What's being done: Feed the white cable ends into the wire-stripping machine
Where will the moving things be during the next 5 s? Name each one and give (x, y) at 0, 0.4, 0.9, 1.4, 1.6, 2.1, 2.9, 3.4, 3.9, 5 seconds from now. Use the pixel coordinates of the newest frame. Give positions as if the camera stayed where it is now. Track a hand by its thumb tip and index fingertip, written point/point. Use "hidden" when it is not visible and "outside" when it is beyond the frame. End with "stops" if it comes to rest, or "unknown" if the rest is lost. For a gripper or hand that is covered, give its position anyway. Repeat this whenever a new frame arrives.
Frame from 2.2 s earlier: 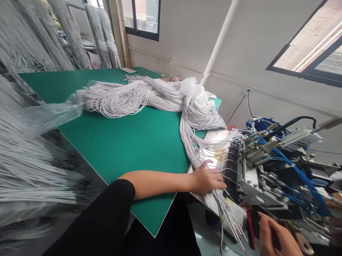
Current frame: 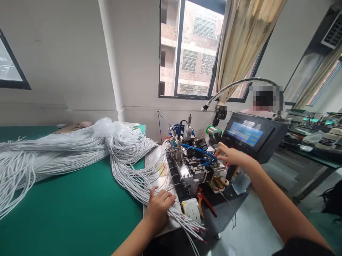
bundle of white cables: (145, 193) (148, 189) (154, 184) (155, 184) (150, 180) (157, 182) (155, 182) (161, 178) (161, 176) (157, 183)
left hand: (170, 200)/(177, 198) (172, 199)/(177, 197) (178, 196)/(181, 195) (182, 194)/(185, 194) (175, 192)/(177, 191) (178, 195)/(179, 199) (175, 194)/(182, 192) (178, 193)/(182, 194) (177, 192)/(181, 187) (179, 198)/(184, 192)

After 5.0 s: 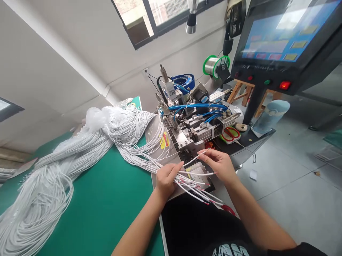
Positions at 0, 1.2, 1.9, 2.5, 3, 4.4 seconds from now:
left hand: (180, 171)/(184, 163) (176, 173)/(182, 168) (175, 172)/(179, 166) (174, 172)/(178, 165) (175, 169)/(180, 161) (172, 170)/(181, 166)
right hand: (200, 155)/(198, 155) (196, 153)/(195, 152) (195, 156)/(198, 157) (196, 155)/(201, 158) (199, 180)/(200, 179) (191, 155)/(194, 158)

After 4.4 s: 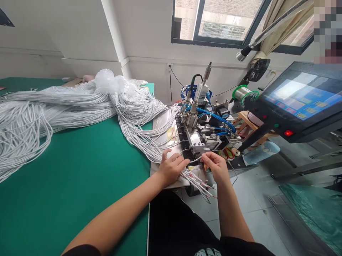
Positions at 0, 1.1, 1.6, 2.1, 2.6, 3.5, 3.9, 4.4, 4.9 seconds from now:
single white cable: hidden hidden hidden hidden hidden (189, 162) (187, 155) (193, 166) (196, 160)
left hand: (179, 163)/(188, 162) (180, 164)/(187, 160) (180, 165)/(187, 160) (178, 167)/(187, 160) (180, 166)/(186, 160) (182, 162)/(188, 155) (176, 155)/(178, 157) (185, 162)/(183, 167) (183, 161)/(190, 160)
right hand: (202, 156)/(201, 160) (199, 156)/(202, 163) (199, 157)/(203, 163) (199, 157)/(202, 163) (199, 157)/(202, 164) (193, 162)/(194, 167) (196, 155)/(196, 158) (200, 162)/(201, 166) (200, 158)/(201, 161)

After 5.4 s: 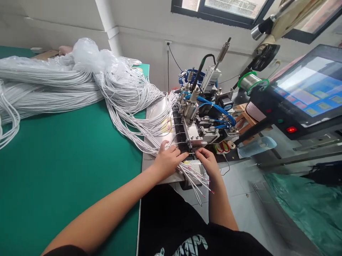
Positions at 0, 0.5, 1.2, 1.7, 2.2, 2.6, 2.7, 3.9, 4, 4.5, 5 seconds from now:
single white cable: hidden hidden hidden hidden (197, 173) (195, 157) (194, 156) (191, 153) (191, 153) (189, 153) hidden
right hand: (196, 152)/(198, 157) (197, 151)/(197, 157) (203, 154)/(201, 160) (205, 175)/(202, 178) (203, 176)/(202, 178) (206, 157)/(204, 159) (204, 153)/(202, 156) (198, 151)/(198, 156) (197, 151)/(198, 156) (196, 151)/(198, 156) (209, 173)/(207, 177)

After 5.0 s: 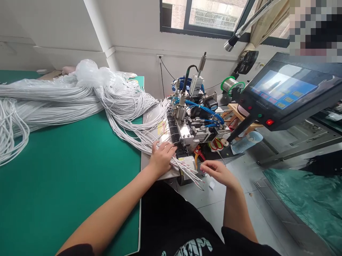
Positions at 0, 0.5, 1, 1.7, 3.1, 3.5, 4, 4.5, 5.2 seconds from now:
single white cable: hidden (193, 161) (187, 155) (184, 150) hidden hidden hidden hidden hidden
single white cable: hidden hidden hidden hidden (186, 158) (183, 162) (189, 154) (184, 154) (184, 151)
left hand: (174, 154)/(178, 148) (175, 157)/(182, 156) (171, 160)/(179, 158) (170, 160)/(178, 153) (170, 156)/(179, 151) (173, 156)/(180, 154) (173, 157)/(181, 156) (171, 155)/(173, 158) (169, 156)/(178, 154)
right hand: (201, 166)/(200, 171) (203, 159)/(202, 160) (195, 146)/(196, 150) (189, 149)/(191, 153) (194, 157)/(192, 159) (191, 167)/(185, 164) (198, 150)/(196, 151) (194, 149)/(190, 149) (190, 149)/(191, 152)

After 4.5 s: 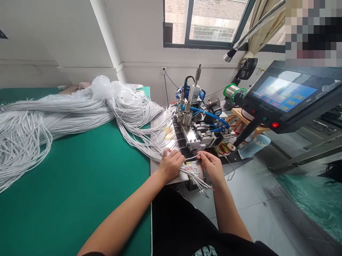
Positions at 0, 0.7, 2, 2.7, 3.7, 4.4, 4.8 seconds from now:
single white cable: hidden hidden hidden (201, 168) (196, 159) (189, 155) (189, 156)
left hand: (179, 160)/(181, 163) (177, 160)/(185, 159) (180, 158)/(185, 153) (176, 163)/(180, 157) (179, 165)/(187, 159) (175, 167)/(182, 158) (175, 168)/(182, 158)
right hand: (201, 153)/(197, 153) (197, 153)/(198, 157) (210, 163)/(209, 168) (216, 173)/(213, 175) (208, 154)/(206, 157) (197, 154)/(199, 158) (196, 154)/(200, 159)

